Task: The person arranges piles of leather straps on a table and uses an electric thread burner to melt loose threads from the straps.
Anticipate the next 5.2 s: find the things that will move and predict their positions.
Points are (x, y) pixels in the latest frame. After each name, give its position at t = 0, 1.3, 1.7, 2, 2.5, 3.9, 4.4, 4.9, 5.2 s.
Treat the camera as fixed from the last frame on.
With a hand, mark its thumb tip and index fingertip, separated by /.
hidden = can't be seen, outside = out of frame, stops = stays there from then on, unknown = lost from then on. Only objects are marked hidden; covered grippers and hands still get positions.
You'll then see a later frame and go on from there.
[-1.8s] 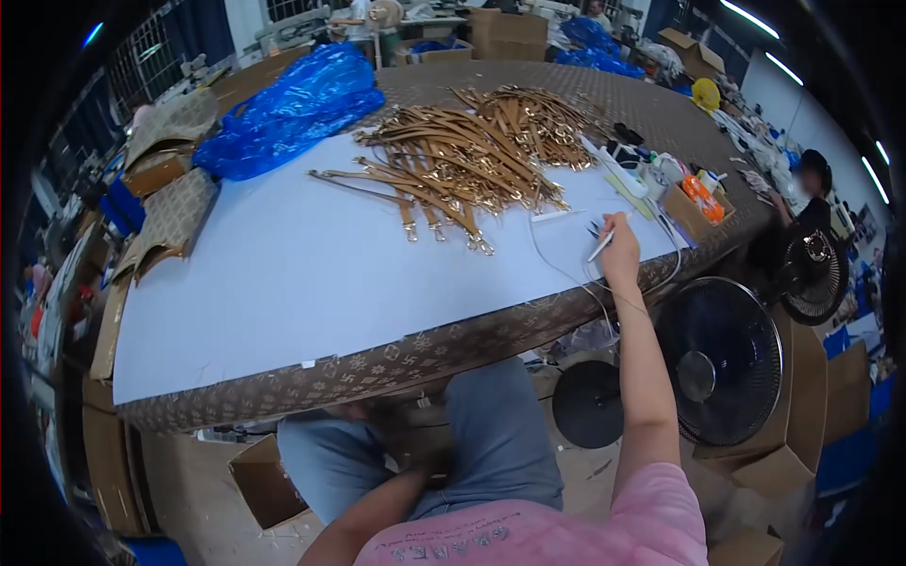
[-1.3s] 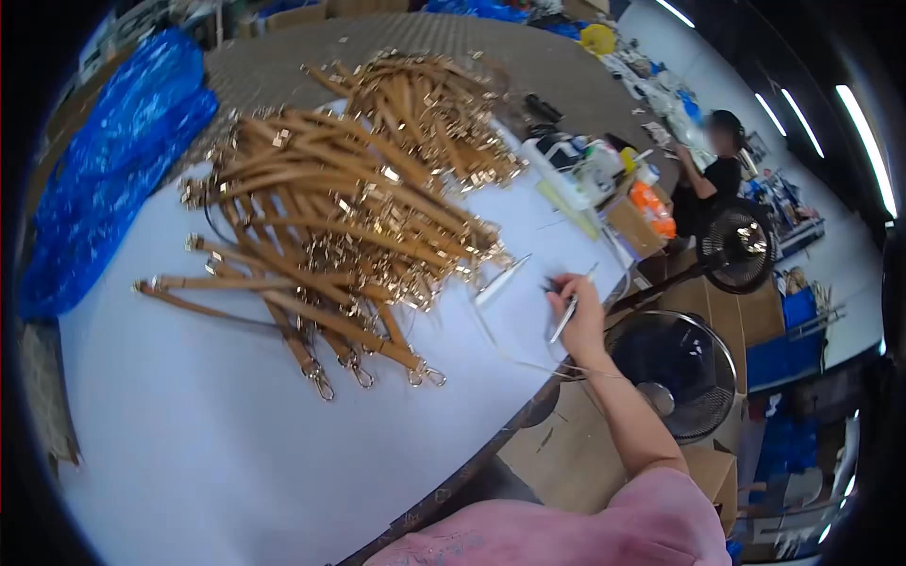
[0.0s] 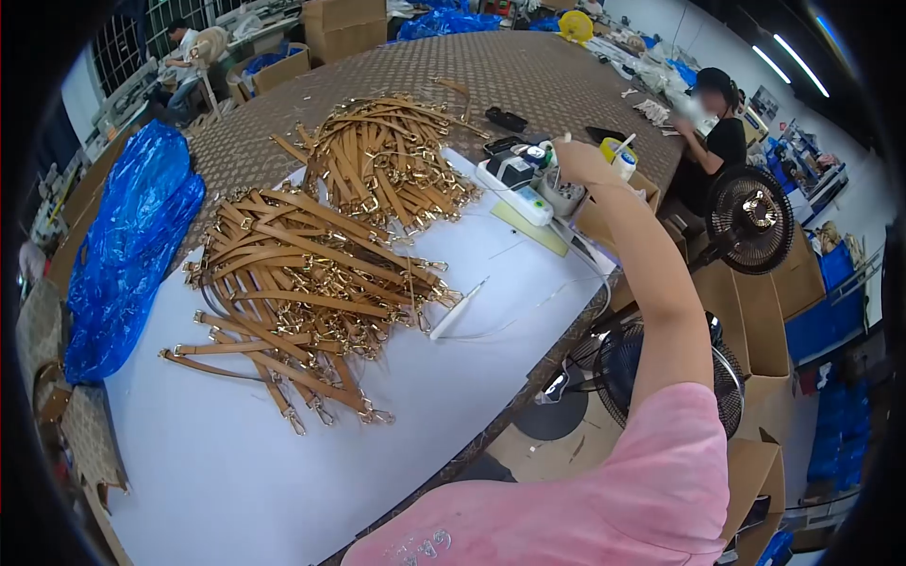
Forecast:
silver corded thread burner: (561, 153) (558, 164) (563, 174) (481, 73) (468, 99) (442, 117) (424, 117) (401, 113) (421, 120)
right hand: (567, 167)/(562, 154) (555, 161)/(558, 153) (559, 164)/(565, 159) (474, 65)/(481, 65) (462, 101)/(464, 104) (439, 117)/(447, 110) (423, 117)/(428, 111) (399, 111)/(404, 108) (400, 56)/(408, 56)

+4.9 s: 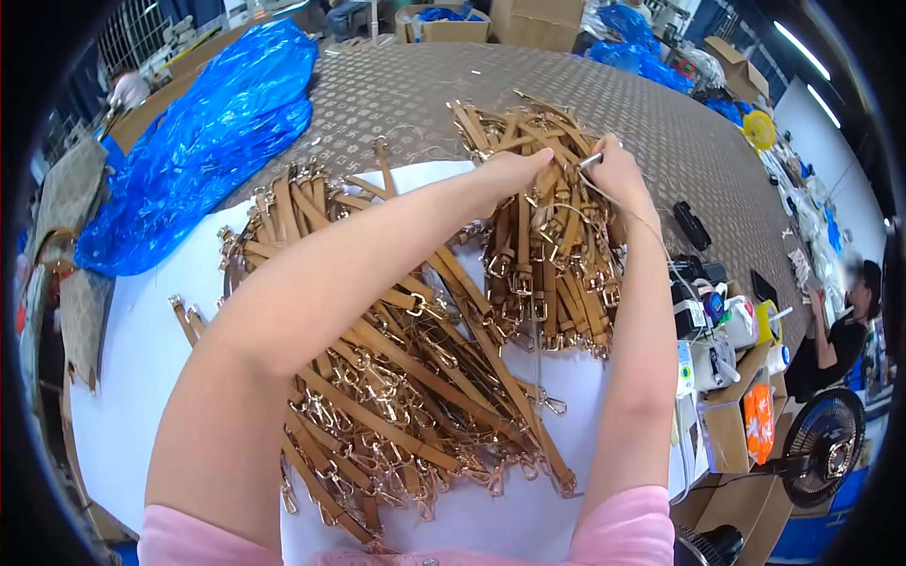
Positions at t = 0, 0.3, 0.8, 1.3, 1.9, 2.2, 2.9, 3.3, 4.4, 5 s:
silver corded thread burner: (595, 158) (630, 198) (737, 378) hidden hidden hidden (844, 472) (844, 434) (848, 451) (849, 455)
large pile of tan leather straps: (396, 368) (396, 368) (396, 368) (396, 368) (377, 374) (368, 369) (366, 363) (368, 371) (368, 371) (360, 393)
left hand: (551, 152)/(526, 174) (468, 191)/(470, 183) unknown
right hand: (594, 155)/(600, 152) (664, 97)/(672, 104) unknown

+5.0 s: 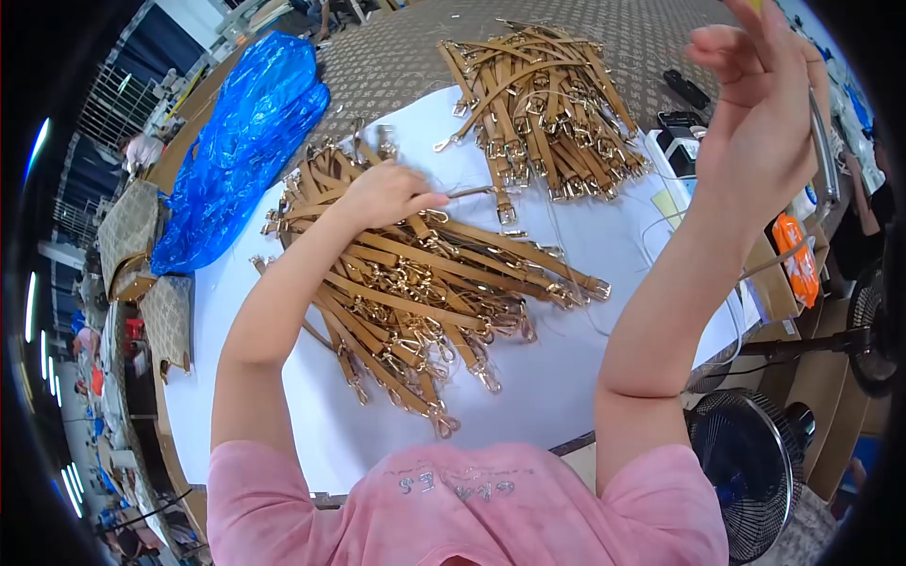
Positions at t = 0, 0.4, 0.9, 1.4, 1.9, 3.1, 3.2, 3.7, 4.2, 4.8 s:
silver corded thread burner: (822, 144) (763, 109) (776, 107) (808, 130) (811, 141) (465, 284) (465, 285) (448, 288) (452, 282) (464, 286)
large pile of tan leather straps: (411, 276) (348, 296) (300, 318) (300, 318) (300, 318) (288, 286) (274, 295) (283, 279) (294, 269) (261, 302)
small bunch of tan leather straps: hidden hidden hidden hidden hidden hidden hidden hidden (299, 308) (317, 387)
tan leather strap with clasp: (531, 255) (413, 228) (357, 210) (234, 151) (264, 298) hidden hidden hidden hidden hidden
left hand: (440, 206)/(421, 201) (334, 221)/(321, 234) (340, 213)/(335, 199) (168, 119)/(187, 108) (184, 310)/(199, 299) (257, 245)/(259, 237) (234, 268)/(232, 259) (289, 318)/(258, 276) (266, 296)/(251, 266) (321, 413)/(301, 372)
right hand: (785, 13)/(757, 21) (720, 19)/(700, 19) outside/(693, 2) outside/(747, 22) unknown

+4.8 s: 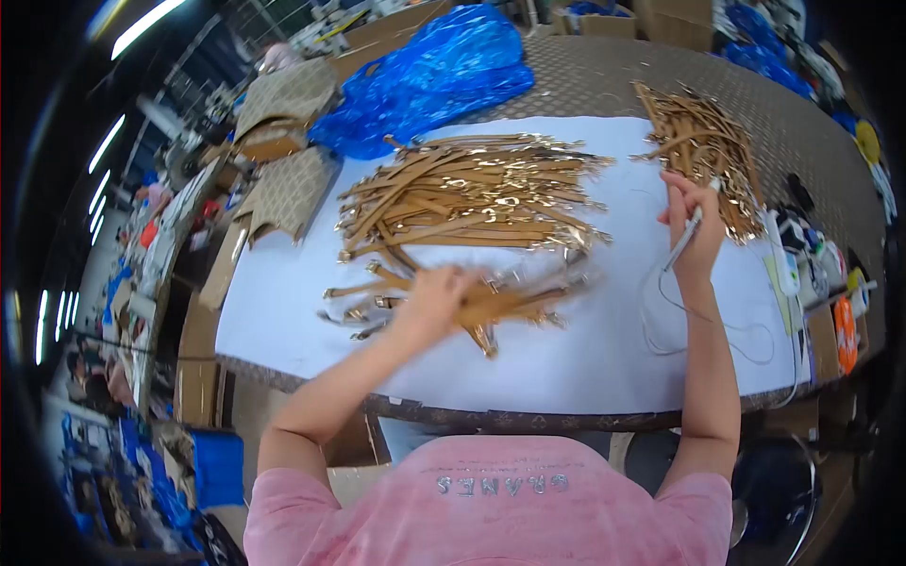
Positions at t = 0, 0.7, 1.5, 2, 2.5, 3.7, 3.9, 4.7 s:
silver corded thread burner: (687, 235) (636, 258) (638, 255) (649, 246) (652, 247) (656, 239) (655, 240) (642, 247)
large pile of tan leather straps: (467, 195) (459, 200) (447, 191) (467, 191) (467, 187) (488, 175) (488, 175) (505, 175)
small bunch of tan leather straps: (460, 300) (472, 325) stops
tan leather strap with clasp: hidden (421, 149) (421, 149) (421, 149) (421, 149) (418, 124) (414, 55) hidden
left hand: (463, 321)/(473, 272) (418, 210)/(418, 183) (437, 261)/(447, 243) (388, 210)/(394, 164) (418, 186)/(421, 151) (382, 124)/(383, 121) (357, 32)/(366, 26) (506, 230)/(516, 171)
right hand: (674, 190)/(682, 208) (619, 214)/(632, 227) (624, 212)/(633, 222) (635, 206)/(644, 217) (641, 205)/(651, 215) (644, 206)/(653, 215) (642, 204)/(652, 213) (630, 214)/(639, 217)

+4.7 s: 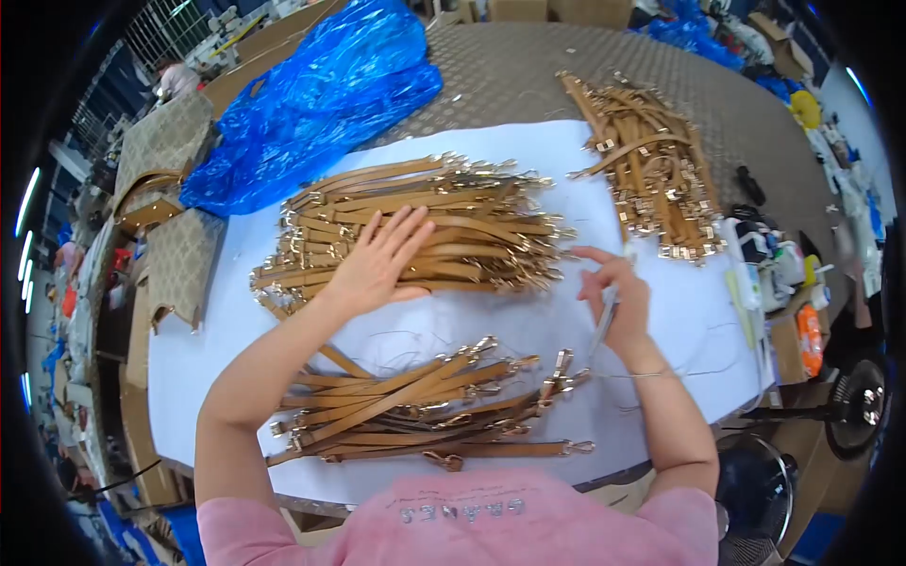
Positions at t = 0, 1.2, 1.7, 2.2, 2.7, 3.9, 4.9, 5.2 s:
silver corded thread burner: (604, 320) (564, 385) (718, 167) (460, 386) (496, 409) (378, 265) (399, 318) (398, 319)
large pile of tan leather straps: (418, 233) (381, 232) stops
small bunch of tan leather straps: (425, 410) (379, 420) stops
tan leather strap with clasp: (340, 359) (340, 359) (340, 359) (257, 338) (198, 398) (410, 322) (399, 343) (398, 344)
left hand: (428, 300)/(432, 224) (382, 477)/(353, 455) (265, 372)/(250, 347) (194, 301)/(195, 281) (196, 370)/(151, 311) (353, 338)/(348, 334) (358, 344)/(360, 349) (362, 340)/(363, 346)
right hand: (587, 276)/(601, 282) (527, 367)/(538, 358) (689, 81)/(653, 114) (419, 376)/(432, 368) (395, 361)/(428, 348) (360, 232)/(354, 279) (367, 344)/(378, 338) (366, 346)/(378, 339)

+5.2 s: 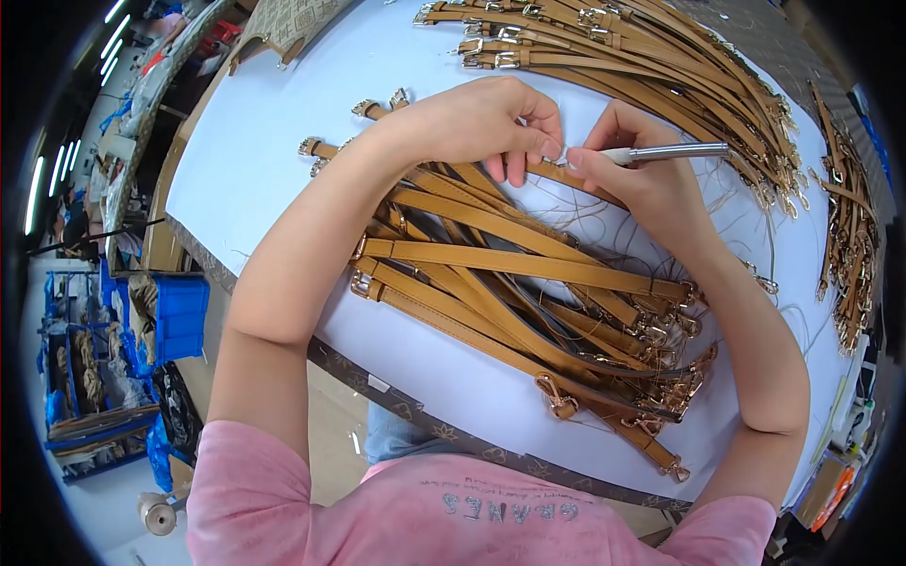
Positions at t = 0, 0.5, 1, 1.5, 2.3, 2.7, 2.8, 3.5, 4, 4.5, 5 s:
silver corded thread burner: (650, 153) (651, 152) (647, 150) (647, 150) (709, 111) (669, 133) (664, 134) (638, 150) (637, 151) (635, 149) (661, 131)
tan leather strap with clasp: (597, 191) (597, 191) (597, 190) (597, 190) (622, 178) (613, 190) (611, 191) (586, 182) (586, 183) (585, 183) (571, 171)
left hand: (559, 149)/(549, 159) (552, 150)/(546, 161) (551, 149)/(545, 160) (560, 147)/(549, 157) (542, 134)/(545, 118) (553, 172)/(553, 152) (554, 172)/(553, 153) (544, 151)/(535, 149) (545, 150)/(533, 147) (542, 149)/(532, 142) (473, 111)/(468, 102)
right hand: (572, 157)/(593, 161) (573, 157)/(592, 159) (570, 159)/(587, 159) (568, 159)/(588, 160) (656, 84)/(647, 76) (607, 125)/(613, 130) (604, 127)/(611, 132) (568, 155)/(585, 156) (567, 156)/(585, 157) (564, 158)/(580, 155) (600, 118)/(605, 121)

